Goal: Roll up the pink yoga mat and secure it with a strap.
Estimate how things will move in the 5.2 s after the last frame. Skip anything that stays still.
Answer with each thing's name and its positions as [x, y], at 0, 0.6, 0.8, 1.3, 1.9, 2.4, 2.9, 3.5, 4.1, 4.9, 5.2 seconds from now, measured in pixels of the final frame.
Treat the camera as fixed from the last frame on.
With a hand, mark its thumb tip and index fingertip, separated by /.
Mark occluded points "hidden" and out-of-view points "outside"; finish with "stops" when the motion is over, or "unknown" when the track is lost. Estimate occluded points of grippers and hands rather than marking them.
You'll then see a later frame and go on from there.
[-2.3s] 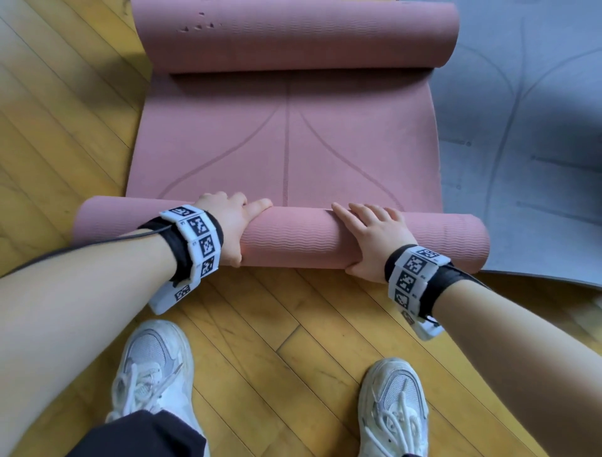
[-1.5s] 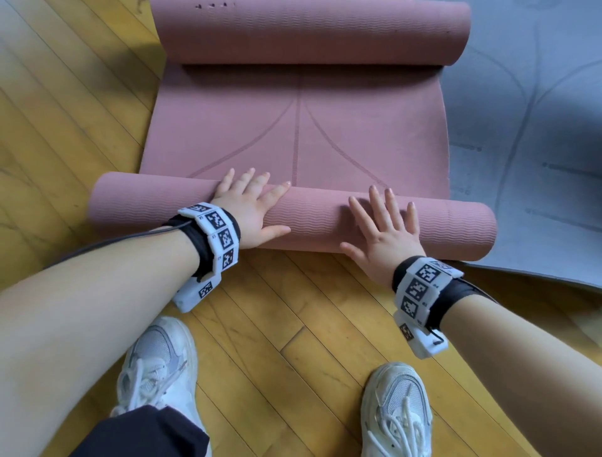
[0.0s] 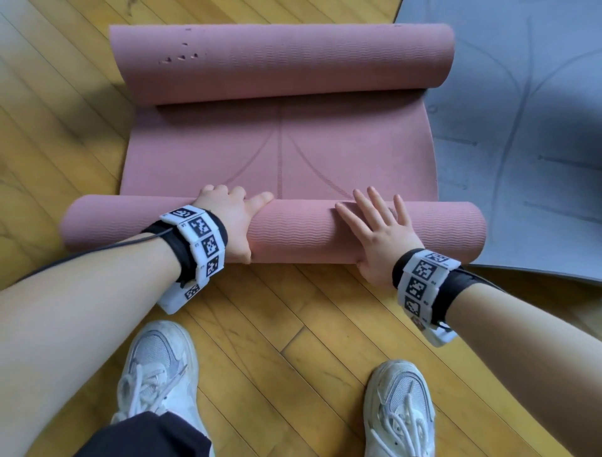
pink yoga mat: [279, 160] [279, 149] [280, 144] [280, 139] [270, 172] [269, 162] [271, 155] [262, 186] [261, 181] [263, 171] [272, 183]
left hand: [254, 259]/[271, 191] [280, 244]/[284, 180] [279, 235]/[280, 170] [254, 229]/[274, 162] [243, 260]/[266, 190] [269, 253]/[272, 183] [258, 238]/[267, 170] [237, 269]/[260, 195] [238, 253]/[261, 183] [248, 240]/[259, 163] [241, 241]/[264, 174]
right hand: [355, 258]/[340, 198] [341, 250]/[347, 185] [346, 250]/[349, 183] [357, 234]/[345, 165] [351, 256]/[340, 194] [344, 246]/[341, 181] [345, 245]/[346, 173] [347, 261]/[333, 200] [332, 245]/[333, 199] [349, 236]/[337, 167] [361, 254]/[349, 189]

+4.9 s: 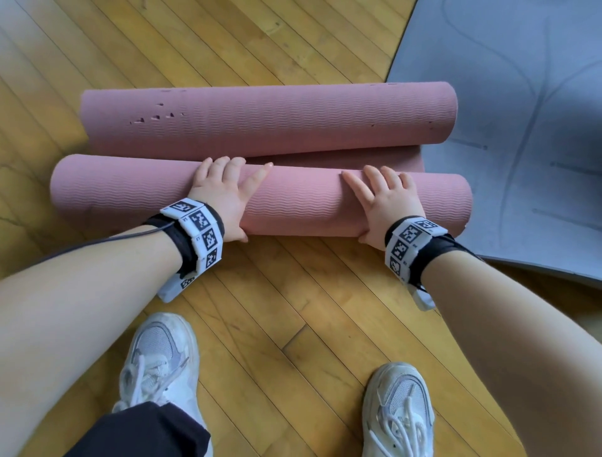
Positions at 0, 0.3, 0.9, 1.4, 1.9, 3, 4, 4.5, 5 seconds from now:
pink yoga mat: [271, 168] [279, 179] [294, 195] [297, 192] [294, 195] [290, 176] [280, 196] [286, 187] [284, 181]
left hand: [253, 236]/[268, 159] [246, 236]/[272, 170] [275, 249]/[292, 179] [307, 181]/[278, 146] [240, 250]/[261, 182] [269, 223]/[260, 164] [258, 254]/[271, 180] [256, 246]/[265, 176] [262, 241]/[264, 175]
right hand: [355, 236]/[346, 166] [366, 254]/[357, 189] [373, 275]/[361, 203] [379, 267]/[365, 195] [348, 227]/[356, 200] [326, 245]/[342, 188] [336, 244]/[336, 190] [331, 200]/[350, 169] [357, 153]/[375, 131]

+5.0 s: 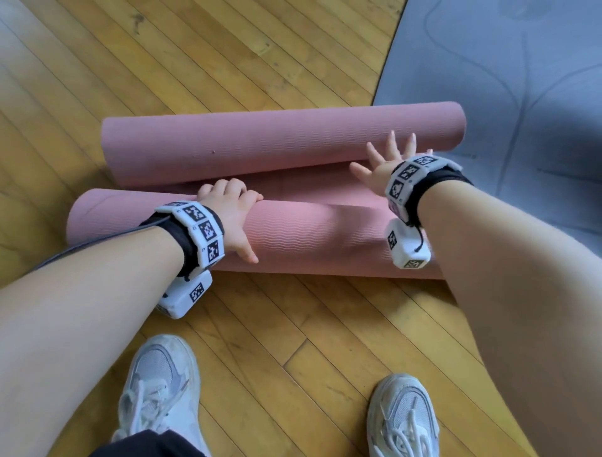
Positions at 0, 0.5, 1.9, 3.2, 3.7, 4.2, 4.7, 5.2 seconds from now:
pink yoga mat: [280, 198] [278, 197] [278, 206] [277, 190] [270, 220] [268, 201] [269, 205] [271, 198]
left hand: [260, 258]/[260, 192] [260, 234]/[257, 182] [247, 251]/[256, 190] [257, 238]/[261, 169] [243, 263]/[253, 196] [243, 193]/[253, 166] [255, 257]/[264, 183] [257, 253]/[264, 179]
right hand: [350, 168]/[366, 146] [345, 271]/[344, 193] [327, 240]/[339, 188] [351, 253]/[343, 177] [350, 276]/[334, 204] [355, 214]/[361, 187] [334, 215]/[350, 190] [325, 163]/[339, 162]

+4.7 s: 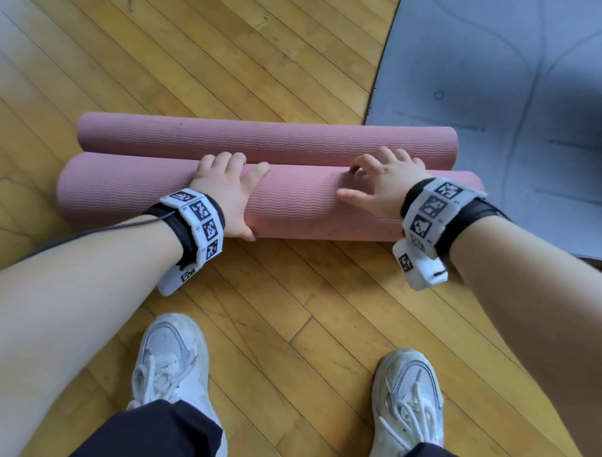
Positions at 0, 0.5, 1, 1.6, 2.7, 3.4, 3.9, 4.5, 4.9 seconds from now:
pink yoga mat: [271, 184] [272, 177] [271, 169] [269, 160] [284, 190] [285, 191] [288, 173] [327, 204] [356, 256]
left hand: [258, 236]/[265, 162] [260, 233]/[265, 157] [255, 212]/[266, 141] [260, 199]/[248, 130] [249, 222]/[269, 159] [255, 217]/[265, 153] [282, 199]/[279, 137] [312, 236]/[336, 164] [346, 288]/[377, 218]
right hand: [336, 191]/[353, 166] [327, 139]/[342, 138] [328, 194]/[340, 141] [347, 203]/[338, 132] [349, 185]/[360, 163] [355, 183]/[363, 151] [384, 226]/[383, 144] [433, 259]/[431, 180] [455, 326]/[460, 243]

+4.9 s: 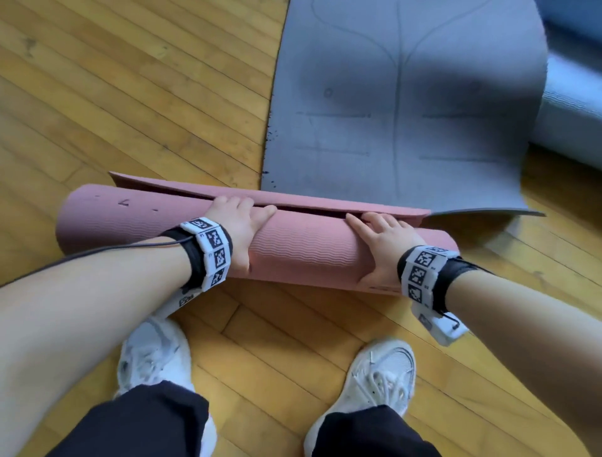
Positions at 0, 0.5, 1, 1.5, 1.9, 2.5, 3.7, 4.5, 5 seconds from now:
pink yoga mat: [259, 238] [258, 225] [247, 221] [297, 262] [367, 282] [491, 341] [499, 351] [489, 334] [548, 342]
black cord strap: hidden hidden hidden outside outside outside outside outside [599, 424]
left hand: [254, 268]/[273, 202] [279, 257]/[302, 205] [300, 262]/[333, 195] [337, 306]/[373, 247] [393, 320]/[425, 262] [479, 365]/[547, 337] [479, 385]/[542, 329] [491, 380]/[539, 323] outside
right hand: [354, 282]/[347, 211] [365, 247]/[373, 215] [398, 266]/[386, 222] [461, 362]/[463, 296] [491, 353]/[506, 303] outside outside outside outside

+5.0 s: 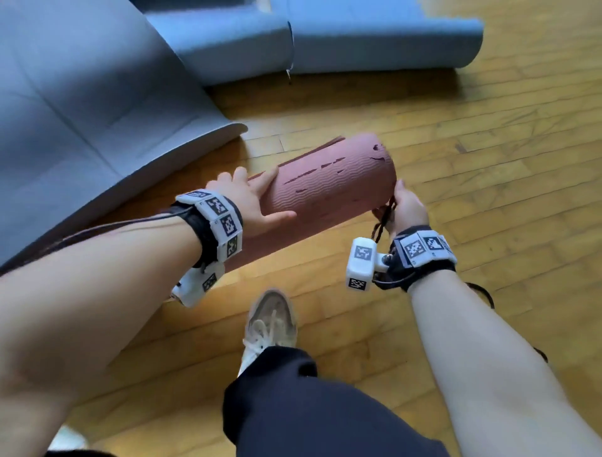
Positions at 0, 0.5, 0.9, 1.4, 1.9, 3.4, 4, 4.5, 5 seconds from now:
pink yoga mat: [259, 215] outside hidden hidden hidden hidden hidden hidden hidden
black cord strap: [383, 221] outside hidden hidden hidden hidden hidden hidden hidden

